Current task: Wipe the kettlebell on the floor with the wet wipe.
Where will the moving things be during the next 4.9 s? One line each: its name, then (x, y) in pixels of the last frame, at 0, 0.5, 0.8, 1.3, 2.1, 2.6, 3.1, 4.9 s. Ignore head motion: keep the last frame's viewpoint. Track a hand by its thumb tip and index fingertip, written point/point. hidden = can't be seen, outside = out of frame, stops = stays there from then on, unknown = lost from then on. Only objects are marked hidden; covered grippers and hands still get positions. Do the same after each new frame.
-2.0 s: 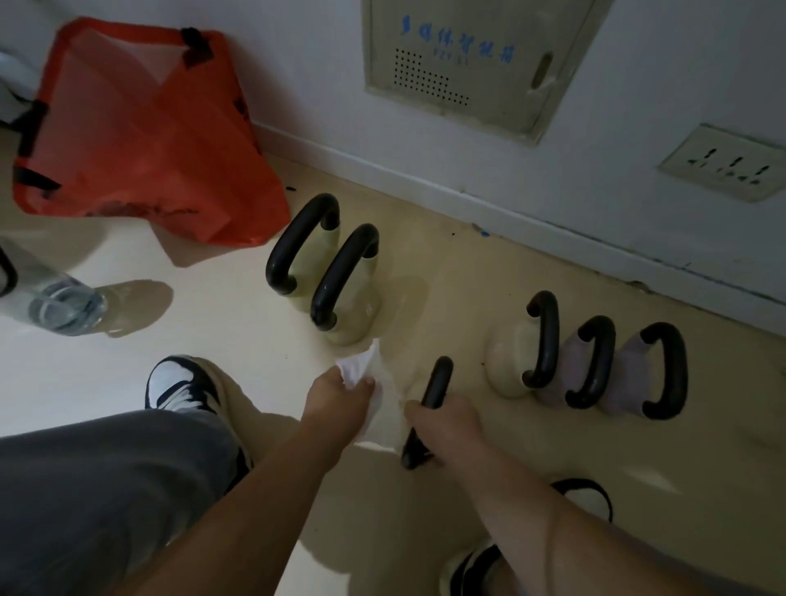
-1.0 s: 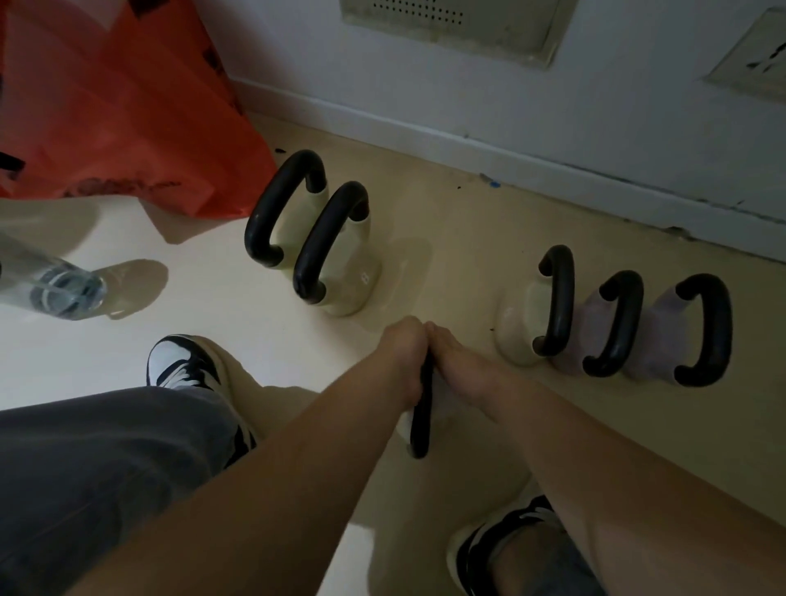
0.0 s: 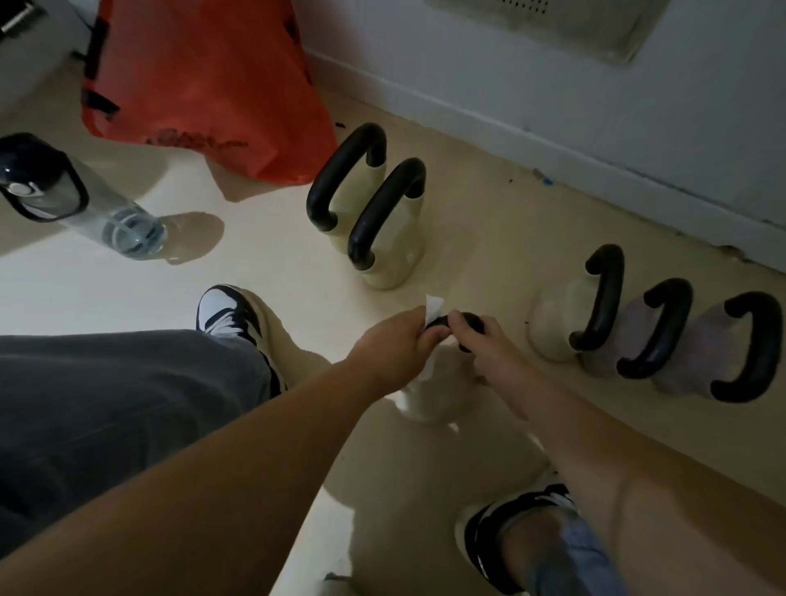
white wet wipe: (434, 310) (385, 315) (443, 286) (444, 286) (383, 298) (368, 307) (446, 287) (356, 295)
small cream kettlebell with black handle: (438, 372) (425, 361) (431, 368) (431, 366) (425, 359) (424, 361) (428, 370) (420, 363)
left hand: (448, 322)/(440, 325) (356, 314)/(376, 323) (434, 287)/(431, 308) (446, 283)/(435, 307) (380, 296)/(393, 328) (369, 306)/(389, 335) (444, 285)/(439, 317) (366, 305)/(370, 313)
right hand: (452, 310)/(456, 323) (429, 297)/(436, 316) (436, 295)/(438, 305) (449, 290)/(452, 312) (430, 301)/(442, 315) (434, 302)/(445, 316) (439, 305)/(447, 319) (437, 303)/(436, 340)

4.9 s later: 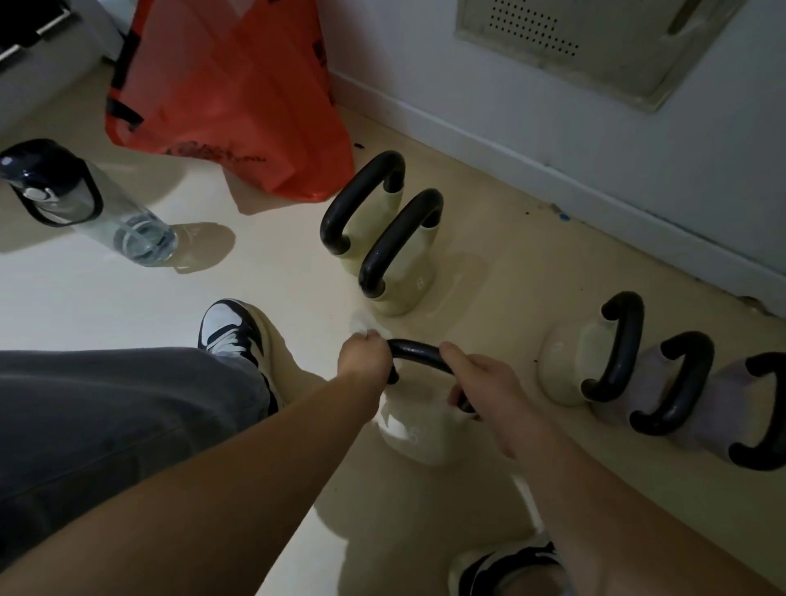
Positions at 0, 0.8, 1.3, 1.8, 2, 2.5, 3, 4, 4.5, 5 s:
white wet wipe: (364, 324) (387, 350) (422, 348) (407, 346) (438, 354) (392, 371) (418, 360) (435, 410) (469, 385) (504, 359)
small cream kettlebell with black handle: (425, 403) (423, 380) (427, 413) (427, 411) (425, 405) (424, 394) (434, 411) (452, 444) hidden hidden
left hand: (373, 336)/(376, 343) (410, 361)/(423, 368) (383, 350)/(396, 353) (387, 355)/(409, 344) (406, 352)/(436, 360) (417, 383)/(429, 380) (422, 409)/(432, 356) (504, 420)/(504, 397) (517, 414)/(499, 412) (481, 422)/(497, 386)
right hand: (447, 342)/(444, 380) (453, 335)/(442, 382) (442, 346)/(438, 391) (435, 350)/(434, 396) (455, 352)/(448, 397) (454, 344)/(443, 388) (441, 346)/(435, 377) (526, 383)/(487, 394) (537, 379)/(485, 390) (532, 374)/(484, 387)

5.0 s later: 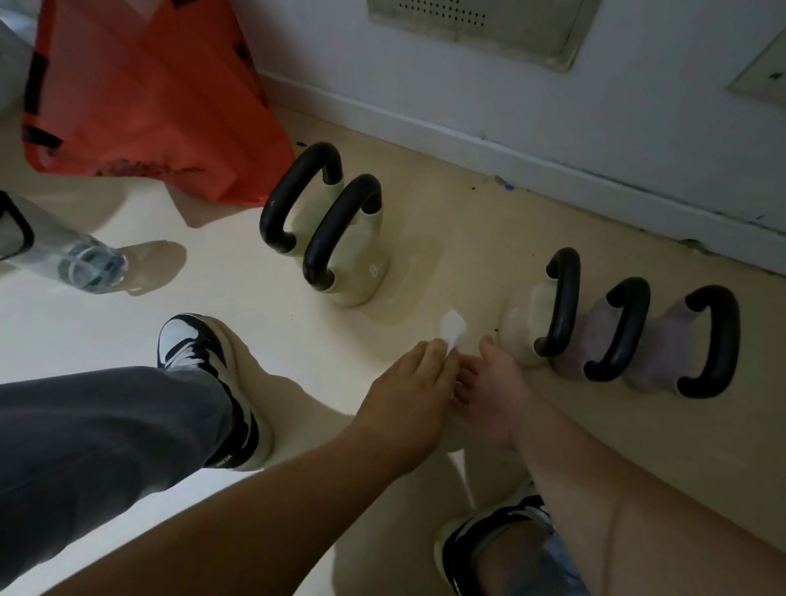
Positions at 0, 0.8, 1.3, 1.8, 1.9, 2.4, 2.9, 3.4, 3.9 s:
white wet wipe: (451, 329) (418, 363) (399, 383) (402, 373) (399, 353) (392, 400) (391, 360) (410, 425) (436, 504)
small cream kettlebell with black handle: hidden hidden (403, 412) (415, 414) (405, 416) (405, 416) (413, 417) (409, 390) (407, 403)
left hand: (434, 393)/(449, 357) (456, 413)/(464, 372) (366, 386)/(383, 374) (351, 402)/(368, 391) (347, 406)/(366, 396) (333, 416)/(357, 401) (357, 411)/(379, 396) (349, 434)/(367, 416) (389, 417)/(390, 457)
right hand: (485, 340)/(443, 361) (440, 350)/(437, 374) (415, 354)/(424, 334) (434, 332)/(431, 347) (421, 339)/(424, 349) (404, 349)/(415, 339) (412, 327)/(417, 345) (385, 436)/(408, 444) (425, 449)/(418, 471)

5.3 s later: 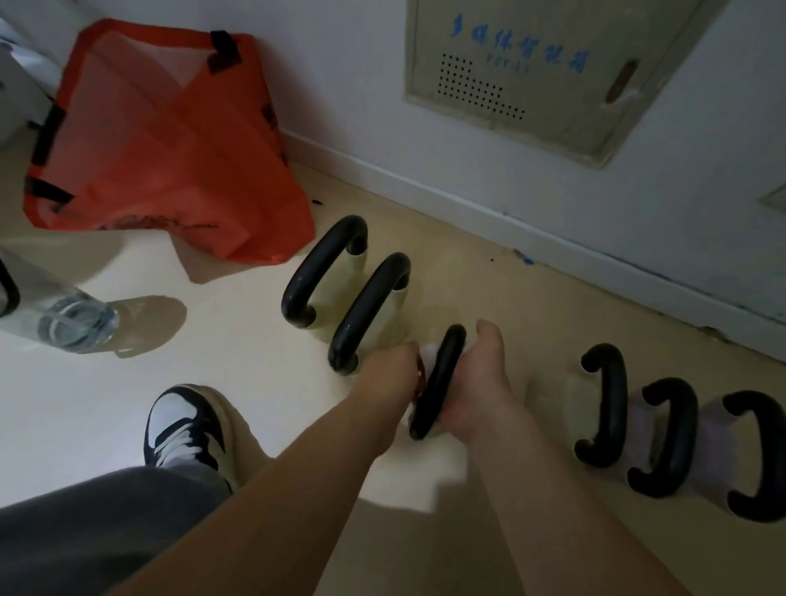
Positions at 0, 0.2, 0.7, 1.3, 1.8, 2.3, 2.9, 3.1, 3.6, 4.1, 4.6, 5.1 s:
white wet wipe: (429, 356) (432, 318) (422, 316) (512, 449) (535, 444) (517, 441) (476, 469) (455, 506) (522, 446) (494, 586) (533, 498) (527, 519)
small cream kettlebell with black handle: (436, 383) (440, 348) (429, 347) (432, 355) stops
small cream kettlebell with black handle: (596, 406) (596, 406) (596, 406) (596, 406) (588, 414) (577, 420) (496, 537) (502, 539) (498, 544) (502, 579) (502, 579) (522, 556)
left hand: (416, 352)/(426, 366) (437, 316)/(458, 327) (408, 331)/(423, 344) (567, 393)/(519, 402) (571, 418)/(523, 402) (507, 394)/(485, 398) (482, 491)/(474, 461) (483, 495)/(445, 442) (537, 471)/(520, 417) (539, 488)/(599, 415) (512, 452)/(508, 424) (544, 448)/(535, 477)
right hand: (468, 323)/(422, 348) (466, 293)/(419, 308) (448, 308)/(414, 310) (531, 374)/(500, 390) (608, 404)/(601, 419) (572, 414)/(571, 430) (490, 508)/(491, 536) (536, 456)/(518, 492) (526, 434)/(497, 465) (539, 405)/(520, 449) (550, 430)/(527, 455) (556, 438)/(520, 457)

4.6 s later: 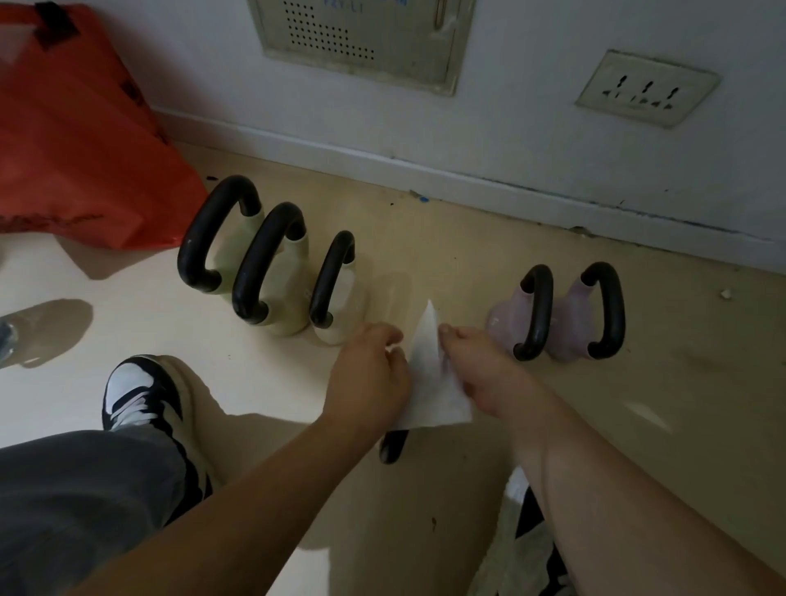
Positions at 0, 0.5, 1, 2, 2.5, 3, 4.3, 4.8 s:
white wet wipe: (430, 379) (428, 396) (414, 378) (407, 377) (389, 402) (377, 408) (395, 391) (324, 393)
small cream kettlebell with black handle: (398, 436) (412, 414) (425, 392) (417, 390) (401, 393) (393, 412) (405, 423) (380, 423)
left hand: (400, 341)/(397, 322) (431, 336)/(435, 365) (433, 411)/(433, 366) (434, 388)/(421, 374) (416, 410)/(407, 384) (359, 371)/(365, 407) (376, 389)/(397, 394) (304, 393)/(326, 397)
right hand: (439, 325)/(429, 352) (452, 334)/(426, 357) (428, 337)/(413, 356) (423, 338)/(404, 348) (408, 336)/(396, 343) (405, 363)/(399, 343) (403, 400)/(429, 391) (399, 394)/(430, 390)

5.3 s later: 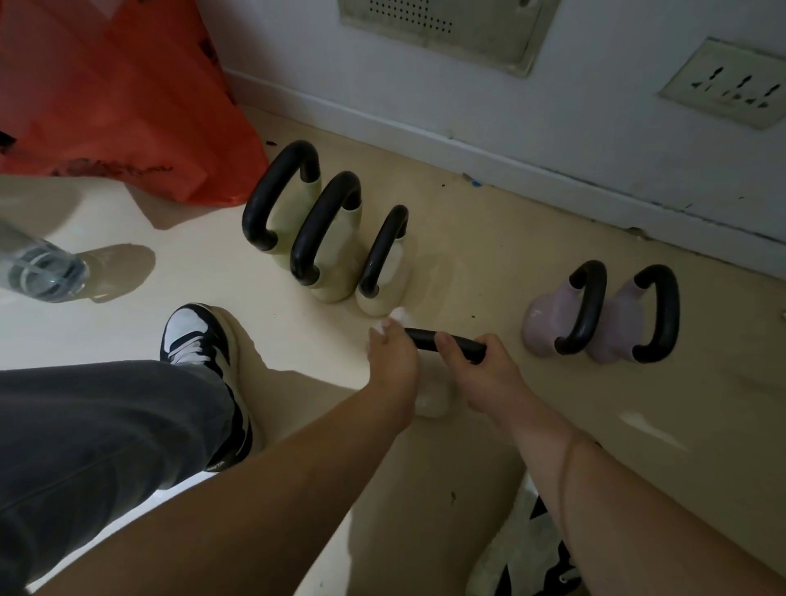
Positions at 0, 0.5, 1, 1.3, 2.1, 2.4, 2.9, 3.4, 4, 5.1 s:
white wet wipe: (395, 320) (430, 320) (366, 305) (422, 293) (420, 271) (437, 232) (440, 399) (444, 363) (449, 315) (444, 318)
small cream kettlebell with black handle: (434, 371) (452, 368) (425, 360) (426, 354) (445, 359) (428, 362) (467, 362) (459, 370) (449, 380) (434, 370)
left hand: (385, 318)/(399, 322) (450, 317)/(452, 341) (358, 299)/(364, 311) (460, 310)/(445, 317) (451, 279)/(446, 261) (425, 227)/(416, 253) (461, 324)/(454, 358) (488, 322)/(482, 332) (434, 286)/(433, 296) (413, 383)/(428, 363)
right hand: (440, 332)/(461, 352) (448, 345)/(459, 359) (446, 307)/(461, 335) (454, 311)/(459, 335) (471, 311)/(463, 331) (452, 318)/(456, 342) (466, 345)/(467, 323) (488, 342)/(461, 353) (517, 288)/(487, 316) (445, 323)/(436, 325)

